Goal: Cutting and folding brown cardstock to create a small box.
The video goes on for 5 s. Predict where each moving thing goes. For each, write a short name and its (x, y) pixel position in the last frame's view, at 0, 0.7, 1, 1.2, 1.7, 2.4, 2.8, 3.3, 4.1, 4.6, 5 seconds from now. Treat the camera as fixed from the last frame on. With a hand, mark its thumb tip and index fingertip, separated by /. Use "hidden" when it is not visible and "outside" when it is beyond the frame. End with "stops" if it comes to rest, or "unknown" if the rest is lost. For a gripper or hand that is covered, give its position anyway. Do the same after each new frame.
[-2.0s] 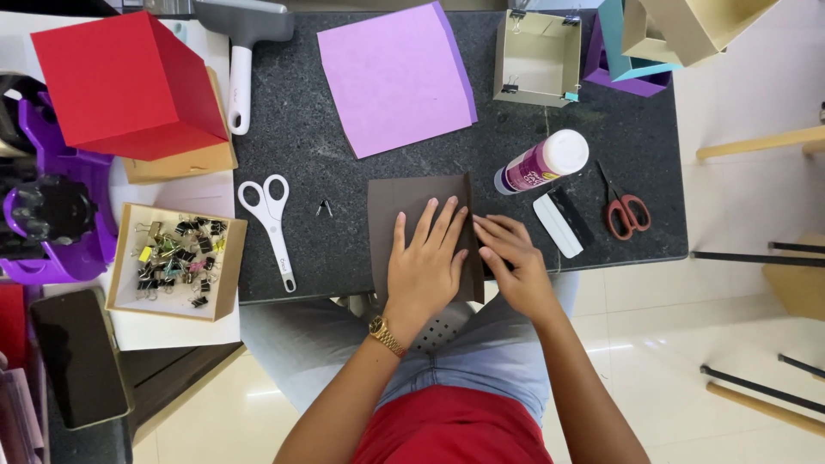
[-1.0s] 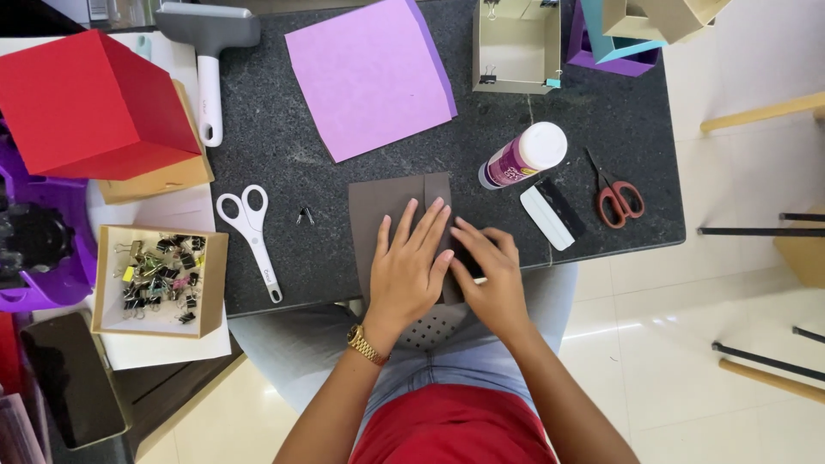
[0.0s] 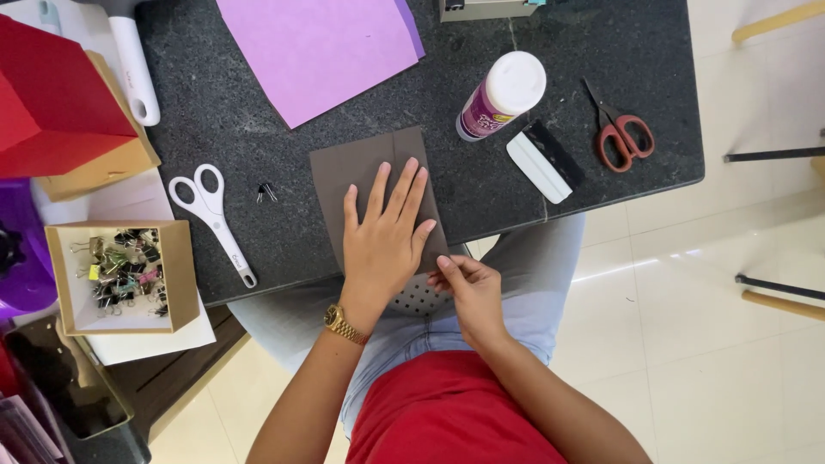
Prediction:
brown cardstock sheet: (378, 205) (379, 202) (379, 201) (381, 203) (383, 202) (382, 192) (378, 195) (379, 196) (379, 201) (411, 227) (483, 343)
purple and white glue bottle: (499, 98) (499, 98) (515, 53) (528, 35) stops
black and white scraper: (544, 162) (544, 162) (544, 162) (544, 162) (475, 180) (437, 154) (432, 104) (458, 206) (472, 235) (557, 188) (560, 186)
left hand: (435, 218)/(427, 169) (436, 214)/(425, 165) (436, 210)/(425, 160) (436, 211)/(421, 159) (449, 228)/(421, 159) (449, 227)/(415, 152) (439, 209)/(413, 152) (421, 202)/(416, 152) (422, 207)/(412, 154) (462, 249)/(416, 170) (391, 456)/(425, 367)
right hand: (441, 259)/(434, 263) (492, 204)/(506, 209) (473, 90)/(518, 47) (491, 93)/(570, 24) (475, 190)/(477, 153) (432, 167)/(441, 142) (424, 116)/(436, 78) (442, 218)/(453, 183) (454, 247)/(459, 212) (534, 209)/(567, 168) (537, 322)/(535, 256)

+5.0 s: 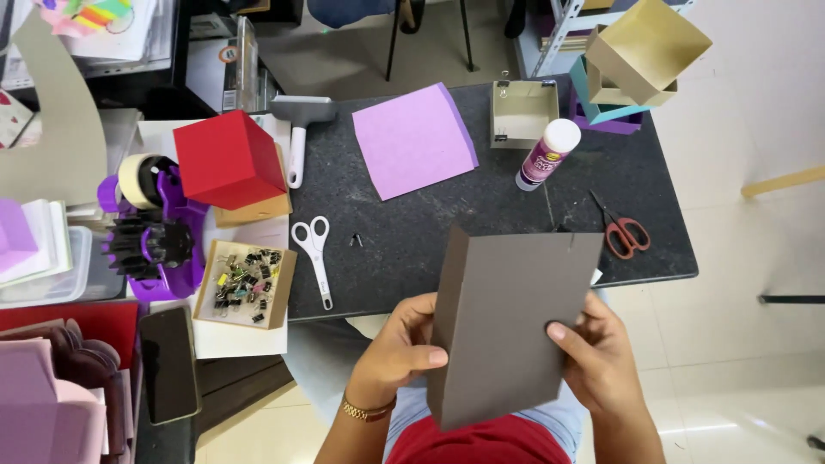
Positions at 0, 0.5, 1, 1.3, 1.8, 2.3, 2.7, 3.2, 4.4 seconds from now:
brown cardstock sheet: (509, 322) (528, 353) (512, 351) (502, 346) (479, 325) (463, 260) (462, 256) (459, 253) (453, 253)
left hand: (445, 355)/(469, 316) (461, 364)/(469, 310) (431, 307)/(455, 307) (429, 303)/(456, 291) (386, 306)/(409, 275) (465, 277)/(479, 240) (478, 267)/(486, 237) (478, 265)/(488, 236) (470, 267)/(478, 231)
right hand: (551, 327)/(551, 283) (579, 369)/(596, 329) (561, 367)/(569, 327) (555, 357)/(558, 313) (547, 323)/(534, 320) (507, 266)/(489, 272) (504, 262)/(487, 269) (498, 258)/(498, 226) (471, 308)/(478, 306)

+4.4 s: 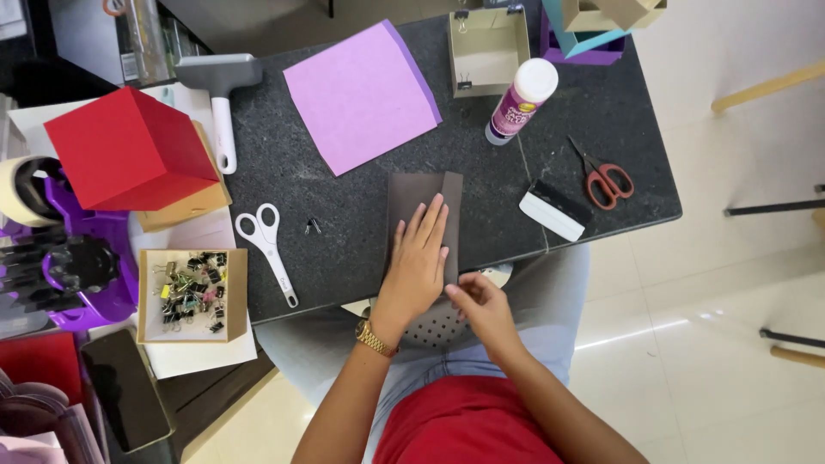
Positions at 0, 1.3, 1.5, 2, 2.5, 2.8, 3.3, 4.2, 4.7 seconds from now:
black and white scraper: (556, 210) (556, 210) (556, 210) (548, 209) (493, 221) (471, 236) (466, 207) (473, 217) (467, 197)
left hand: (443, 249)/(447, 208) (457, 245)/(456, 205) (457, 242)/(453, 203) (457, 240)/(447, 199) (463, 249)/(445, 200) (464, 258)/(444, 196) (463, 258)/(442, 195) (472, 262)/(438, 197) (473, 266)/(439, 198)
right hand: (450, 288)/(457, 283) (460, 279)/(457, 282) (459, 279)/(457, 281) (535, 217)/(561, 193) (474, 232)/(485, 194) (459, 248)/(457, 218) (453, 214)/(458, 188) (459, 226)/(463, 195) (454, 209)/(457, 178)

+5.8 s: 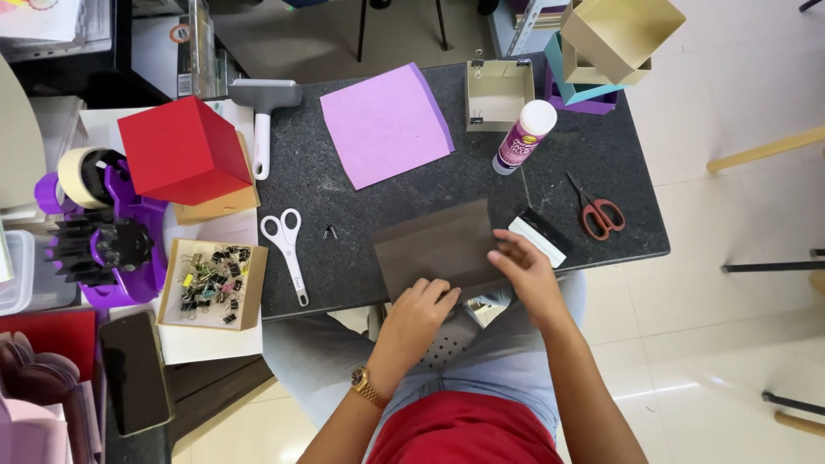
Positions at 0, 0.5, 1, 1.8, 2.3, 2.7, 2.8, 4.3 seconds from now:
brown cardstock sheet: (438, 253) (437, 270) (433, 251) (422, 242) (424, 245) stops
left hand: (441, 304)/(455, 295) (471, 334)/(459, 305) (475, 290)/(454, 227) (455, 267)/(449, 222) (456, 259)/(447, 224) (457, 264)/(445, 226) stops
right hand: (491, 256)/(497, 231) (478, 257)/(489, 234) (471, 268)/(488, 228) (448, 259)/(455, 230) (459, 256)/(450, 232) (459, 258)/(453, 226) (459, 257)/(453, 226) (485, 264)/(470, 257)

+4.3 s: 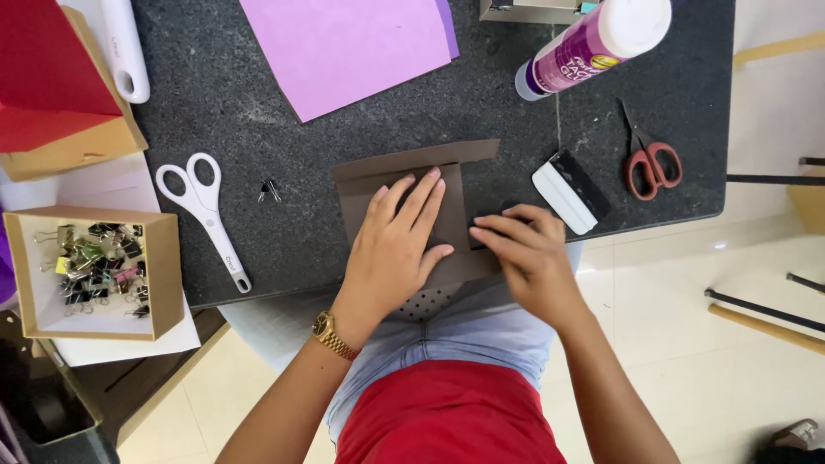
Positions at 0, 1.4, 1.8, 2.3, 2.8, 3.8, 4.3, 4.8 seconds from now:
brown cardstock sheet: (410, 219) (407, 225) (405, 223) (404, 223) (406, 219) (406, 230) (417, 221) (469, 251)
black and white scraper: (570, 191) (484, 226) (484, 232) (480, 207) (472, 153) (490, 221) (575, 199) (580, 196)
left hand: (451, 246)/(443, 184) (453, 245)/(455, 190) (453, 245)/(453, 189) (452, 245)/(448, 185) (454, 246)/(445, 182) (454, 252)/(442, 184) (429, 225)/(460, 211) (433, 229)/(431, 219)
right hand: (491, 242)/(472, 234) (472, 242)/(473, 204) (469, 244)/(471, 216) (466, 214)/(475, 196) (462, 160)/(474, 138) (477, 240)/(487, 213) (566, 246)/(595, 226) (491, 272)/(488, 266)

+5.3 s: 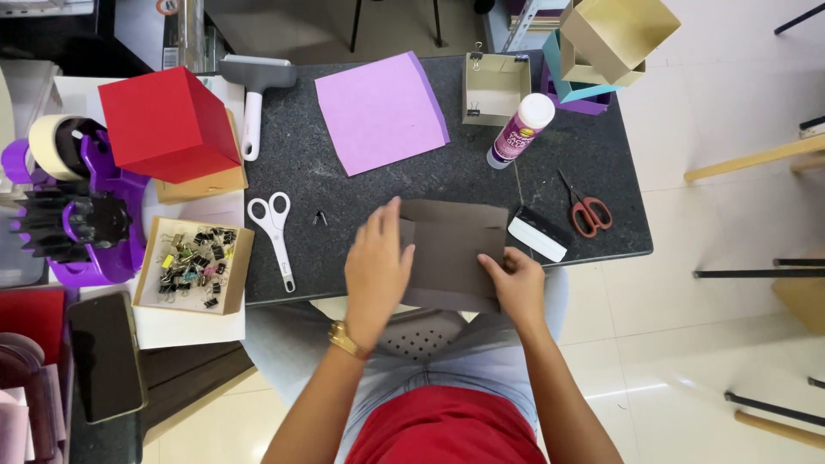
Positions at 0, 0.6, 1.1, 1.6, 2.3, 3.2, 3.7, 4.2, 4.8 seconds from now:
brown cardstock sheet: (449, 254) (437, 250) (439, 248) (433, 248) (434, 247) (432, 246) (431, 245) (430, 245) (425, 237)
black and white scraper: (540, 233) (540, 233) (540, 233) (540, 233) (540, 233) (540, 233) (540, 233) (540, 233) (506, 228)
left hand: (408, 248)/(396, 198) (464, 281)/(465, 227) (472, 285)/(464, 228) (472, 287)/(460, 230) (461, 278)/(448, 226) (458, 268)/(455, 226) (460, 269)/(459, 227) (456, 268)/(459, 227) (455, 258)/(454, 218)
right hand: (479, 257)/(485, 253) (469, 245)/(481, 233) (490, 265)/(482, 232) (471, 268)/(466, 234) (459, 265)/(458, 231) (470, 266)/(469, 233) (464, 266)/(466, 228) (462, 265)/(466, 230) (501, 237)/(510, 212)

